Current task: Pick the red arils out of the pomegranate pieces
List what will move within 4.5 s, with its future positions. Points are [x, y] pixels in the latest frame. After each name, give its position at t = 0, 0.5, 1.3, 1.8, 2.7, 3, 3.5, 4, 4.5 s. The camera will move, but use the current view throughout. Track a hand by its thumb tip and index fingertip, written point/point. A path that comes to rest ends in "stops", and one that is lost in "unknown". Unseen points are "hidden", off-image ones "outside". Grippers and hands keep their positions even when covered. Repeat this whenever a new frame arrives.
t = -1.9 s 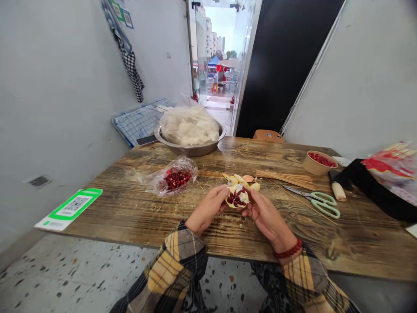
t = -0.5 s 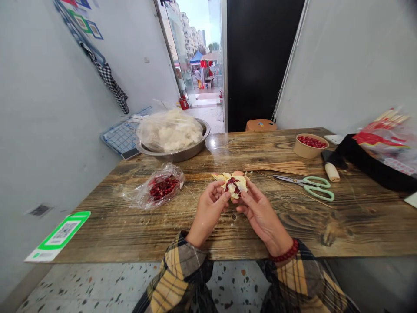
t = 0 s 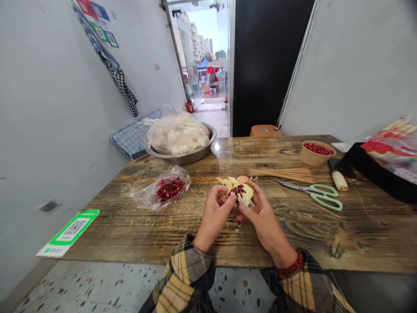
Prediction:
pomegranate piece with red arils: [242, 194] [240, 197] [238, 200] stops
left hand: [237, 196]/[229, 194] [232, 199]/[229, 200] [226, 203]/[230, 205] [225, 203]/[229, 207] [227, 206]/[226, 207] [228, 205]/[227, 208] [227, 209]/[225, 208] [225, 208]/[226, 208] [229, 204]/[227, 207]
right hand: [239, 207]/[248, 184] [236, 208]/[244, 187] [234, 211]/[242, 190] stops

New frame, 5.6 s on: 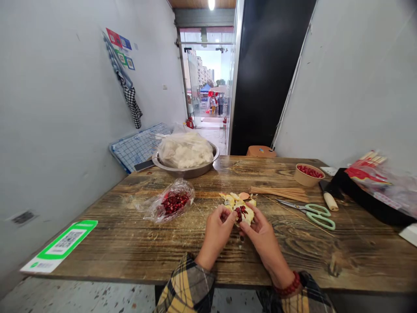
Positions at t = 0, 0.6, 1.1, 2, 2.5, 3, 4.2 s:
left hand: [235, 214]/[232, 221] [236, 215]/[233, 221] [236, 215]/[232, 219] [233, 219]/[232, 220] [231, 220]/[232, 222] [220, 211]/[225, 209] [226, 212]/[227, 200]

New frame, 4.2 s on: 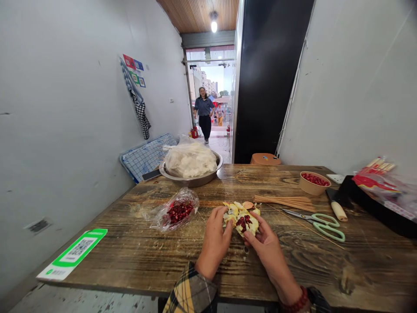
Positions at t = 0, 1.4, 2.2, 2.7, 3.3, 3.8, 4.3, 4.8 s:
pomegranate piece with red arils: [246, 224] [221, 226] [208, 228] [204, 229] [218, 231] [235, 219] [241, 220] [246, 223]
left hand: [229, 220]/[231, 208] [230, 237]/[218, 208] [216, 230]/[204, 211] [214, 231]/[201, 214] [225, 239]/[212, 211] [243, 231]/[228, 203] [248, 239]/[236, 209] [236, 225]/[234, 214]
right hand: [245, 230]/[250, 214] [221, 240]/[223, 213] [280, 204]/[278, 191] [316, 188]/[314, 185] [290, 185]/[289, 177] [242, 232]/[239, 210] [246, 232]/[245, 208] [253, 230]/[247, 213]

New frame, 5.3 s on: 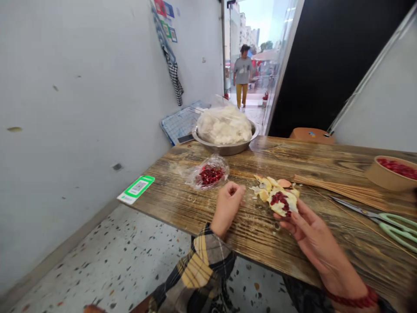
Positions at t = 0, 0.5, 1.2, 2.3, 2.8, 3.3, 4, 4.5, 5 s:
pomegranate piece with red arils: [283, 202] [276, 202] [284, 204] [284, 206] [286, 203] [285, 201] [284, 204] [283, 212] [283, 213]
left hand: [242, 187]/[237, 195] [259, 194]/[259, 191] [273, 198]/[277, 192] [279, 202]/[274, 203] [271, 194]/[268, 197] [271, 194]/[271, 199] [280, 202]/[272, 204] [278, 200]/[271, 206] [279, 200]/[274, 208]
right hand: [287, 209]/[283, 195] [285, 211]/[280, 195] [296, 207]/[283, 196] [293, 208]/[283, 198] [296, 206]/[286, 196] [295, 205]/[288, 194] stops

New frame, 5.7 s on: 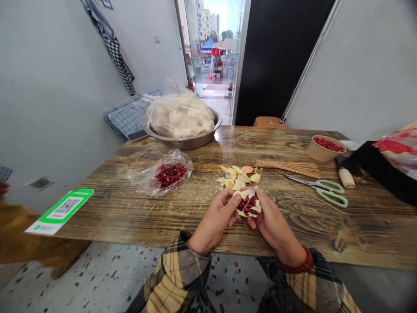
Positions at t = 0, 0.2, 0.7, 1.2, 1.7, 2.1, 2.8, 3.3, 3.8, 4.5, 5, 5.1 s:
pomegranate piece with red arils: [248, 204] [249, 205] [248, 205] [247, 200] [244, 201] [246, 203] [247, 204] [247, 207] [248, 204] [252, 198] [257, 194] [256, 195]
small yellow scrap of pomegranate rind: hidden hidden hidden hidden hidden hidden hidden hidden hidden [237, 197] [232, 195] [229, 195]
left hand: [244, 195]/[239, 203] [244, 196]/[239, 205] [241, 196]/[237, 205] [243, 192]/[238, 199] [242, 192]/[237, 198] [240, 194]/[236, 202] [240, 195]/[235, 203] [242, 196]/[235, 203] [241, 195]/[236, 200] [237, 190]/[235, 194] [232, 190]/[231, 193] [231, 190]/[231, 190]
right hand: [255, 192]/[241, 191] [254, 193]/[242, 193] [253, 192]/[242, 193] [255, 186]/[241, 189] [254, 185]/[240, 190] [253, 190]/[241, 192] [251, 191]/[240, 194] [252, 192]/[240, 195] [252, 191]/[241, 194] [255, 189]/[248, 189] [260, 188]/[256, 190] [260, 188]/[255, 190]

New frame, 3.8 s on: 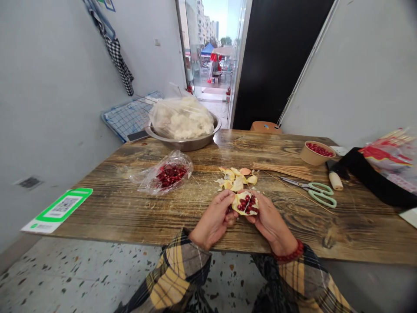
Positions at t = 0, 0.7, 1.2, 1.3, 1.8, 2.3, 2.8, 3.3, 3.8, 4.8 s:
pomegranate piece with red arils: [246, 203] [250, 197] [254, 194] [253, 195] [248, 200] [247, 202] [245, 204] stops
small yellow scrap of pomegranate rind: hidden [236, 196] [231, 195] [228, 195] [227, 185] stops
left hand: [240, 195]/[235, 200] [236, 190]/[234, 193] [231, 190]/[230, 193] [230, 190]/[230, 190] [241, 197]/[236, 200] [240, 201]/[236, 201] [241, 197]/[236, 202] [242, 202]/[238, 204] [237, 196]/[237, 204] [241, 202]/[237, 205]
right hand: [250, 191]/[240, 194] [253, 189]/[246, 189] [257, 188]/[253, 190] [257, 188]/[252, 190] [252, 191]/[243, 189] [251, 191]/[243, 191] [250, 192]/[241, 191] stops

